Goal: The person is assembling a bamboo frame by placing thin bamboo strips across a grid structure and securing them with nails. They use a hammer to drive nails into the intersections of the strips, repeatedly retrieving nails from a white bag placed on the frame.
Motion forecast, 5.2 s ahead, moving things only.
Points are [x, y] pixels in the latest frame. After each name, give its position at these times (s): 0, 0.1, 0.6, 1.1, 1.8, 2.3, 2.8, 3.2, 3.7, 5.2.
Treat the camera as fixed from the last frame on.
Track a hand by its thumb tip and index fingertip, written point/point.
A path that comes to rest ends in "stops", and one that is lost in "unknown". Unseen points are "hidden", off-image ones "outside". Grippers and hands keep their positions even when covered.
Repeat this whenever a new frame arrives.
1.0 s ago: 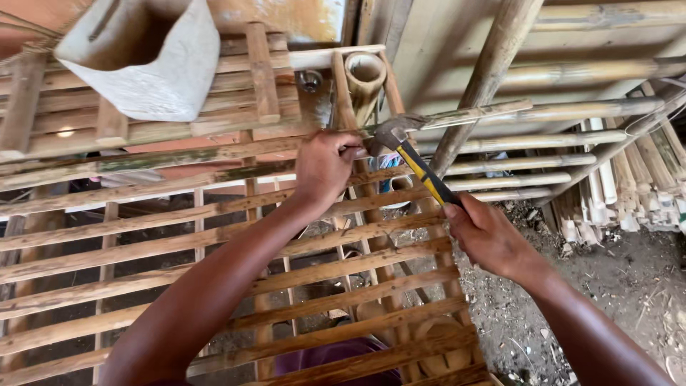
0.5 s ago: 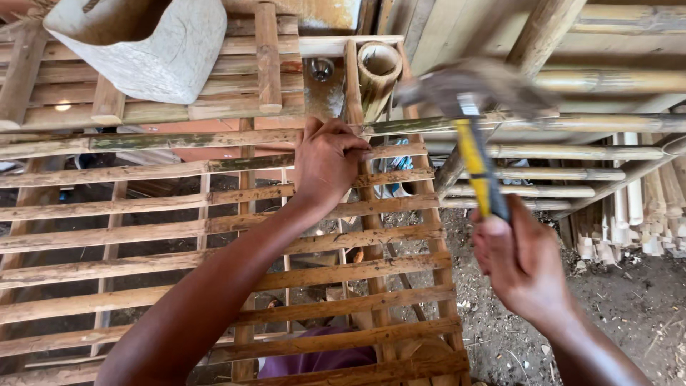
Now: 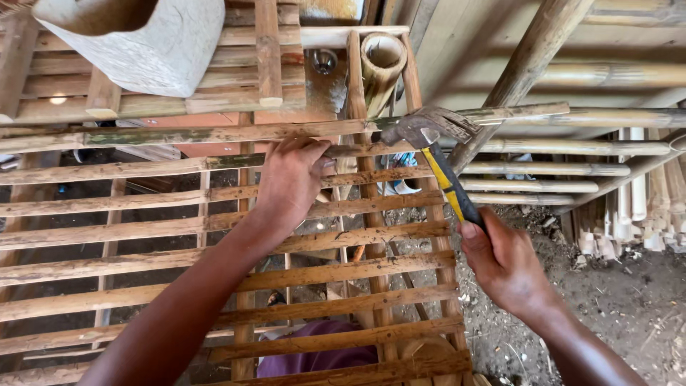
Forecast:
claw hammer with yellow and black handle: [441, 169] [446, 166] [439, 143] [410, 102] [244, 114] [254, 120] [252, 113] [296, 186] [308, 165] [275, 161]
left hand: [317, 154]/[328, 146] [314, 156]/[326, 148] [308, 149]/[320, 149] [316, 146]/[319, 148] outside [205, 2]/outside outside [236, 159]/[245, 156] [247, 165]/[249, 160] [227, 182]/[226, 171]
right hand: [473, 231]/[471, 245] [474, 233]/[468, 244] [475, 207]/[472, 208] [449, 191]/[442, 206] [265, 147]/[254, 178] [265, 158]/[261, 186] [264, 154]/[264, 185] [330, 243]/[354, 256] [311, 237]/[333, 240] [303, 211]/[330, 229]

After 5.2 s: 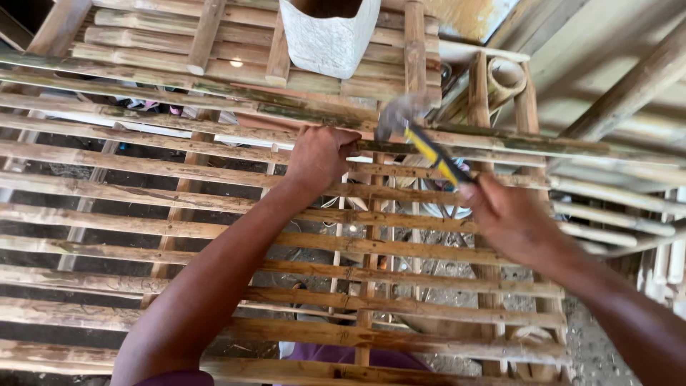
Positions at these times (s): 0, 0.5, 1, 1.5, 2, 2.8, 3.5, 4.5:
claw hammer with yellow and black handle: [427, 148] [424, 110] [417, 126] [409, 125] [408, 122] [269, 140] [253, 128] [245, 115]
left hand: [349, 163]/[347, 154] [360, 7]/[364, 8] [354, 35]/[358, 37] [353, 28]/[356, 29] outside [210, 114]/[207, 113] [200, 123]/[205, 115] [194, 124]/[198, 115]
right hand: [450, 192]/[461, 213] [437, 146]/[417, 166] [424, 151]/[409, 175] [414, 152]/[399, 175] [414, 150]/[400, 173] [296, 177]/[312, 187] [281, 164]/[300, 182] [260, 145]/[287, 159]

